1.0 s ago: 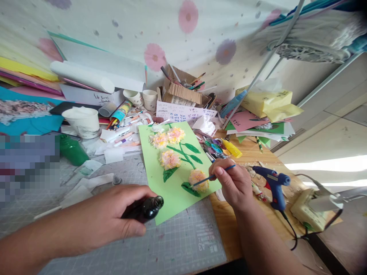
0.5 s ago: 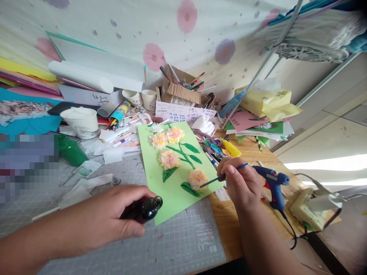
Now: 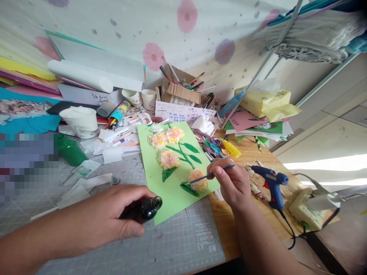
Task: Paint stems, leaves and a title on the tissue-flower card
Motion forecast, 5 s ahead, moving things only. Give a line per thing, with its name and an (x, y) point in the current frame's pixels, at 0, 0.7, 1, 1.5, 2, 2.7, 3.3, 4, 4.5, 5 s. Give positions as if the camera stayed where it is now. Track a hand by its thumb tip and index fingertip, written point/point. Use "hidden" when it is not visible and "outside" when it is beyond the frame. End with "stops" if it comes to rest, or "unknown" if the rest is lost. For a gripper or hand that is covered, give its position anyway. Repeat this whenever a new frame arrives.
blue paintbrush: (209, 176) (220, 176) (216, 174) (214, 173) (216, 173) (211, 173) (210, 172) (211, 174) (212, 177) (210, 174)
right hand: (215, 167)/(211, 179) (224, 165)/(220, 177) (220, 164)/(216, 174) (214, 161)/(214, 170) (218, 161)/(216, 172) (214, 163)/(211, 172) (212, 162)/(210, 172) (211, 162)/(212, 175) (211, 163)/(215, 178) (210, 163)/(210, 175)

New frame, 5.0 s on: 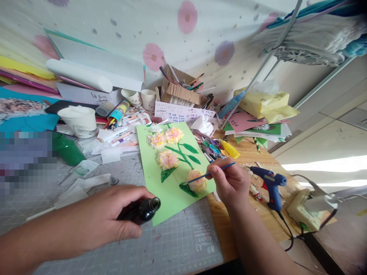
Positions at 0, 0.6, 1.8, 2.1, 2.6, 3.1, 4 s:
blue paintbrush: (209, 174) (208, 174) (218, 177) (212, 174) (227, 174) (222, 157) (210, 179)
small dark paint bottle: (141, 210) (141, 210) (140, 210) (140, 210) (138, 209) (134, 199) (139, 198)
left hand: (142, 230)/(155, 205) (140, 229)/(154, 205) (141, 229)/(154, 204) (138, 226)/(154, 203) (139, 226)/(151, 204) (145, 217)/(147, 193) (142, 215)/(139, 200)
right hand: (209, 163)/(209, 175) (206, 163)/(207, 177) (218, 163)/(217, 176) (215, 164)/(211, 175) (234, 157)/(227, 172) (247, 149)/(230, 156) (231, 171)/(220, 173)

